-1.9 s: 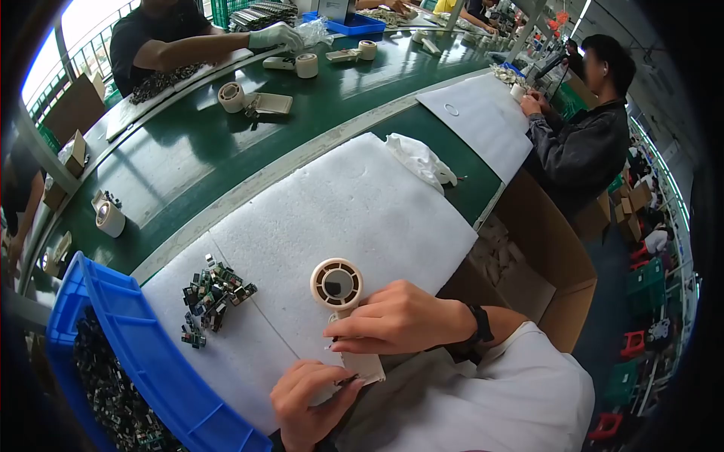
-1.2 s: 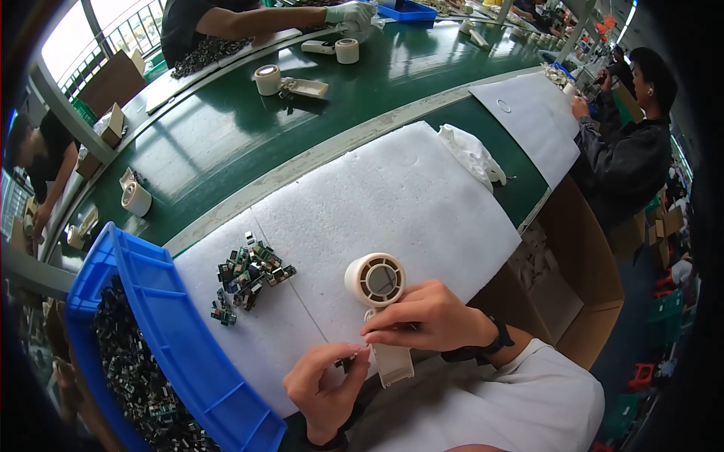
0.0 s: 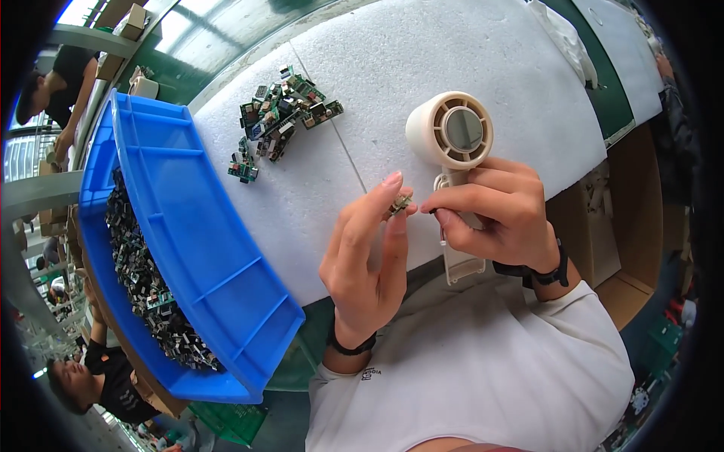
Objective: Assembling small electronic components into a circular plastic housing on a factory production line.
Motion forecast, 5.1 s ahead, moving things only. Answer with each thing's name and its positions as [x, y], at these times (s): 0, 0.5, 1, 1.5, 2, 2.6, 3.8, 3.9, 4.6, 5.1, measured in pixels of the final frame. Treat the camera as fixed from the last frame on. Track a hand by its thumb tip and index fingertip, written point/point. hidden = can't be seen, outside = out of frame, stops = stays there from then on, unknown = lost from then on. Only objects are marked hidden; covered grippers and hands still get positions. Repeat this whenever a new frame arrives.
cream handheld fan housing: [455, 169] [456, 173] [456, 174] [459, 173] [461, 173] [458, 184] [454, 186] stops
small green circuit board: [399, 206] [422, 205] [425, 210] [428, 210] [432, 217] [438, 238] [427, 221] stops
left hand: [396, 217]/[399, 187] [415, 218]/[411, 194] [413, 223]/[411, 198] [410, 222]/[412, 193] [418, 229]/[421, 205] [421, 254]/[431, 223] [413, 235]/[417, 204] [412, 233]/[418, 204] [415, 231]/[418, 204] [410, 226]/[417, 206]
right hand: [447, 209]/[429, 199] [452, 213]/[437, 203] [452, 213]/[438, 200] [448, 212]/[441, 203] [456, 217]/[444, 206] [449, 241]/[455, 224] [447, 259]/[451, 243] [441, 259]/[444, 246] [457, 216]/[456, 203] [451, 214]/[445, 204]

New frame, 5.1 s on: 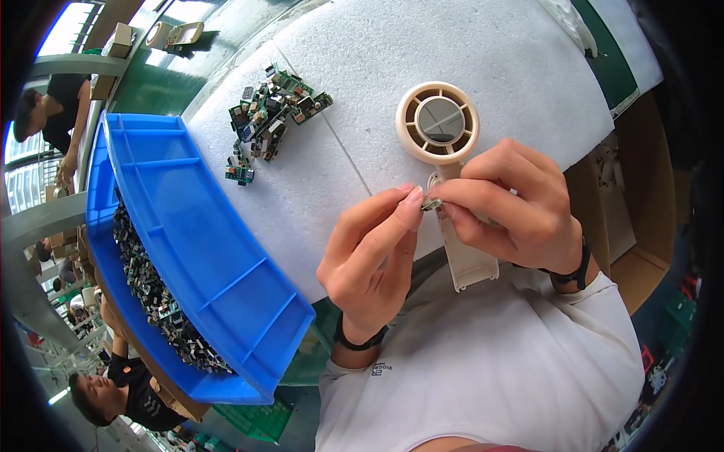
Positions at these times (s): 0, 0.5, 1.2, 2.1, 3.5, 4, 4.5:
cream handheld fan housing: [450, 169] [455, 170] [451, 165] [406, 187] outside stops
left hand: [414, 215]/[417, 194] [417, 219]/[419, 200] [414, 216]/[418, 200] [362, 176]/[293, 145] [334, 187]/[290, 167] [327, 196]/[306, 170] [344, 205]/[329, 185]
right hand: [455, 199]/[447, 190] [459, 210]/[455, 198] [442, 211]/[435, 195] [465, 145]/[423, 84] outside outside outside

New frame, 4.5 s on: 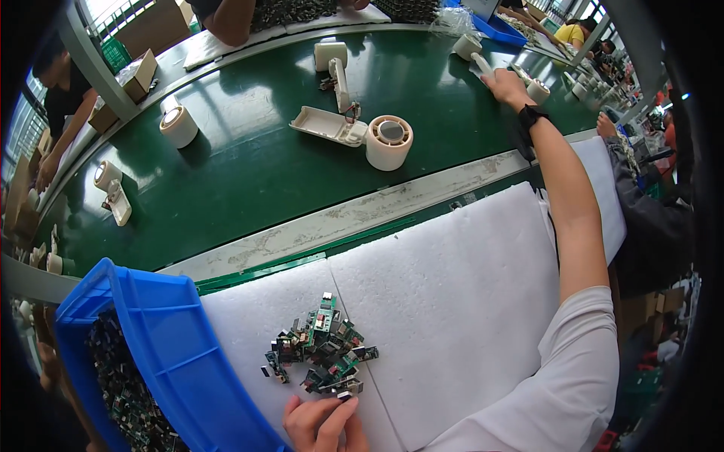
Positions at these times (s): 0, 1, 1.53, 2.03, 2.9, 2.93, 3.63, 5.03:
cream handheld fan housing: [475, 56] [487, 349] [427, 382] [426, 409] [431, 399] [432, 400] [437, 400] [438, 395]
small green circuit board: [346, 388] [362, 376] [365, 374] [376, 380] [396, 405] [395, 403] [402, 405] [408, 397]
left hand: [354, 409]/[352, 402] [366, 394]/[360, 378] [375, 388]/[365, 374] [373, 389]/[369, 380] [388, 416]/[374, 394] [388, 413]/[375, 394] [396, 411]/[398, 400] [392, 404]/[406, 398]
right hand: [480, 79]/[495, 77] [477, 398]/[459, 381] [442, 431]/[446, 421] [421, 407]/[415, 407] [415, 408]/[409, 406] [416, 407]/[410, 404] [425, 402]/[424, 400] [418, 405]/[420, 396]

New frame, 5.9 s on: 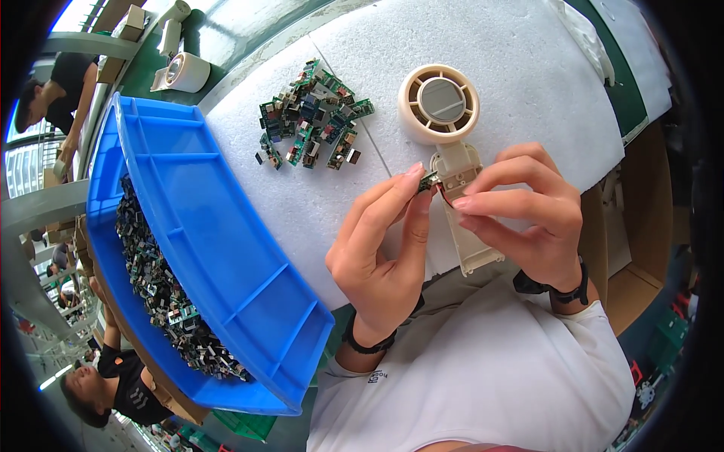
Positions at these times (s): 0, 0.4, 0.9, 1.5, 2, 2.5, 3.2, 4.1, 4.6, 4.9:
cream handheld fan housing: [451, 153] [452, 152] [465, 149] [468, 146] [454, 147] [458, 155] [452, 149] outside outside outside
small green circuit board: [428, 181] [424, 180] [436, 184] [435, 187] [422, 188] [420, 184] [438, 189] outside hidden hidden
left hand: [420, 202]/[411, 172] [420, 204]/[410, 170] [419, 204]/[417, 171] [420, 204]/[426, 173] [412, 205]/[418, 178] [416, 207]/[410, 172] [430, 215]/[431, 182] [387, 186]/[375, 162] [392, 195]/[382, 175] [384, 198]/[376, 178]
right hand: [468, 221]/[458, 199] [459, 227]/[438, 214] [463, 191]/[457, 158] [459, 198]/[458, 162] [441, 202]/[447, 173] [452, 194]/[441, 154] [456, 202]/[451, 172] outside outside outside

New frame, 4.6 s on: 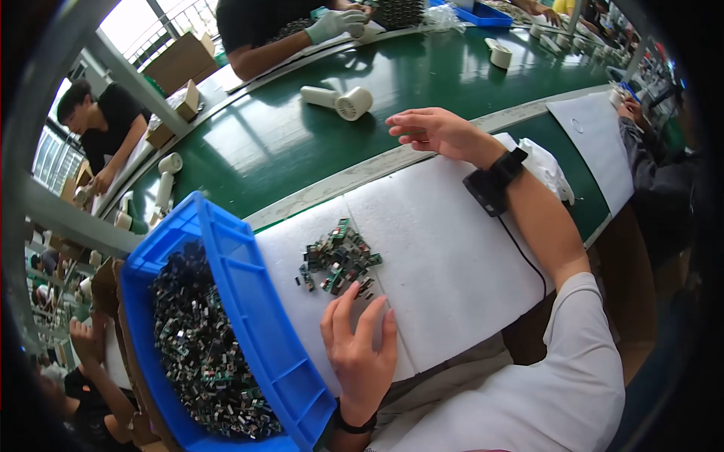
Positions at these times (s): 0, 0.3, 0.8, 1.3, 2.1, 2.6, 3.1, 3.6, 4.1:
small green circuit board: [365, 288] [365, 288] [375, 292] [378, 314] [381, 321] [385, 322] stops
left hand: [390, 317]/[384, 303] [384, 319]/[380, 305] [379, 318]/[369, 298] [376, 323]/[368, 306] [382, 325]/[371, 320] [385, 327]/[373, 322] [386, 327]/[373, 321] [388, 327]/[376, 322] [391, 328]/[374, 328]

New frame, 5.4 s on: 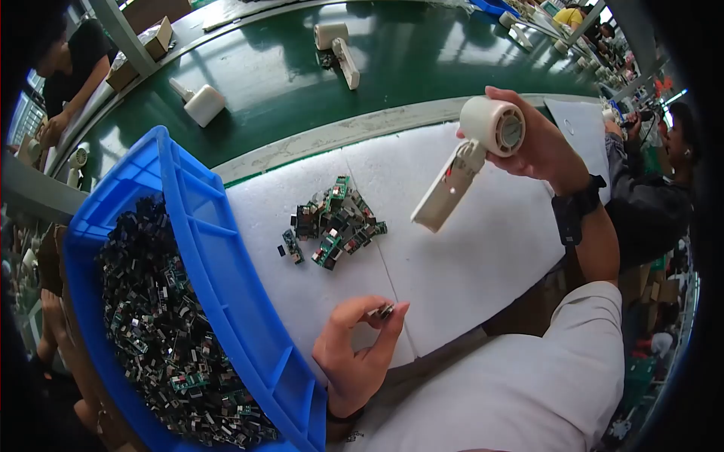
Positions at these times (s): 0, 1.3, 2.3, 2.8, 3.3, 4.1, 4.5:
cream handheld fan housing: [473, 154] [455, 246] [449, 279] [454, 275] [452, 280] stops
small green circuit board: [382, 311] [409, 320] [414, 300] [423, 306] [428, 312] [428, 312] [431, 307]
left hand: [404, 309]/[377, 301] [419, 321]/[414, 309] [405, 310]/[412, 281] [412, 322]/[417, 293] [413, 328]/[424, 303] [412, 328]/[423, 303] [411, 324]/[421, 297]
right hand: [500, 79]/[471, 109] [435, 261]/[430, 252] [435, 298]/[431, 293] [443, 309]/[443, 298] [443, 319]/[443, 304] [441, 316]/[443, 301] [460, 335]/[461, 325]

